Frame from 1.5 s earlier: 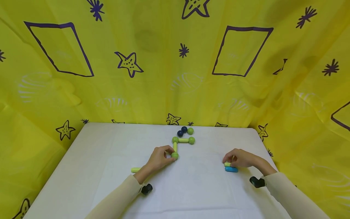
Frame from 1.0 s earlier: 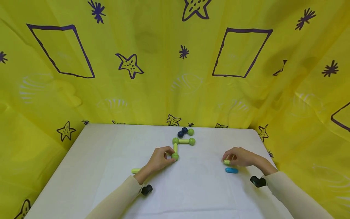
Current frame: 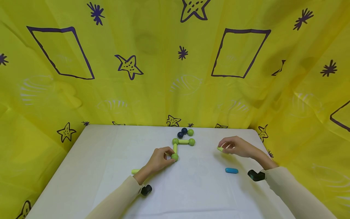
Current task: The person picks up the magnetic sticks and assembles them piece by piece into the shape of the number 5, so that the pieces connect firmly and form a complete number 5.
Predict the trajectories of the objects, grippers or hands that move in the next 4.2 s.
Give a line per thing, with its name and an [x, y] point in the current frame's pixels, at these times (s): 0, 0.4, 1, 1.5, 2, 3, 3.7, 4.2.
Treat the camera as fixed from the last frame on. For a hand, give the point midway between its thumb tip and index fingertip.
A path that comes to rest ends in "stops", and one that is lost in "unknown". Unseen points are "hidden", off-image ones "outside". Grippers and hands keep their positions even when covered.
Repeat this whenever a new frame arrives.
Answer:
light green magnetic stick: [222, 150] [212, 150] [194, 150] [186, 155] [183, 156] stops
right hand: [224, 150] [214, 150] [196, 151] [188, 155] [185, 156] [186, 157] [190, 148] [200, 142]

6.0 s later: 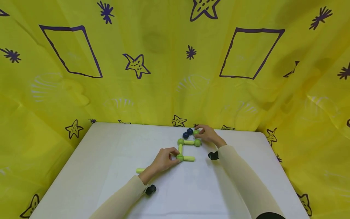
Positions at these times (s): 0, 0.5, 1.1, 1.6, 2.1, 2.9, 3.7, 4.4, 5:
green magnetic ball: [196, 133] [197, 133] [203, 134] [209, 141] [208, 151] [200, 158] stops
right hand: [197, 133] [198, 134] [205, 135] [212, 142] [211, 153] [203, 159] [201, 160] [201, 160] [215, 160]

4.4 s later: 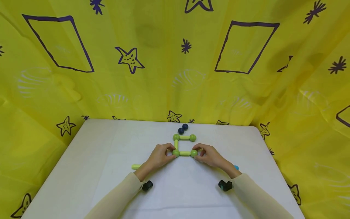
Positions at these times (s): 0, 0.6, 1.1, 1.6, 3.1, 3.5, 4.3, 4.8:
blue magnetic stick: [236, 167] [236, 167] [233, 167] [231, 166] [228, 153] [222, 156] [203, 162] [197, 163]
right hand: [197, 154] [210, 154] [223, 162] [230, 167] [229, 154] [223, 157] [204, 162] [199, 164]

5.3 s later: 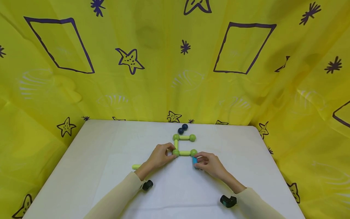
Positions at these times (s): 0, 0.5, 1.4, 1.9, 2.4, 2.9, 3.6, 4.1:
right hand: [197, 162] [197, 163] [199, 162] [206, 155] [206, 148] [197, 134] [189, 127] [186, 128]

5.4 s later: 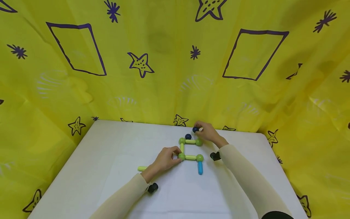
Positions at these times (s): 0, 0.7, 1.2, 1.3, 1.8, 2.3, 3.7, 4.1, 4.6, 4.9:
dark blue magnetic ball: [196, 130] [205, 144] [206, 165] [205, 167] [204, 174] [205, 175] stops
left hand: [184, 157] [184, 155] [184, 155] [184, 155] [185, 154] [185, 153] [205, 166] stops
right hand: [197, 130] [207, 145] [209, 166] [208, 169] [207, 175] [208, 177] stops

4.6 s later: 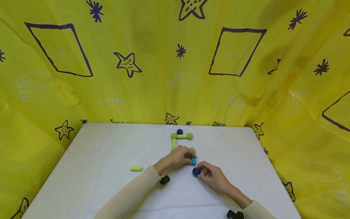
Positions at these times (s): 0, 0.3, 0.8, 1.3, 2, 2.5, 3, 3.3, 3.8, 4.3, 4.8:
light green magnetic stick: [136, 168] [136, 168] [136, 168] [136, 168] [136, 168] [136, 168] [136, 168] [136, 168] [136, 168] [137, 168] [150, 165]
left hand: [197, 161] [197, 161] [197, 161] [196, 161] [179, 152] [153, 154] [142, 167] [141, 170] [140, 170] [141, 170] [154, 167]

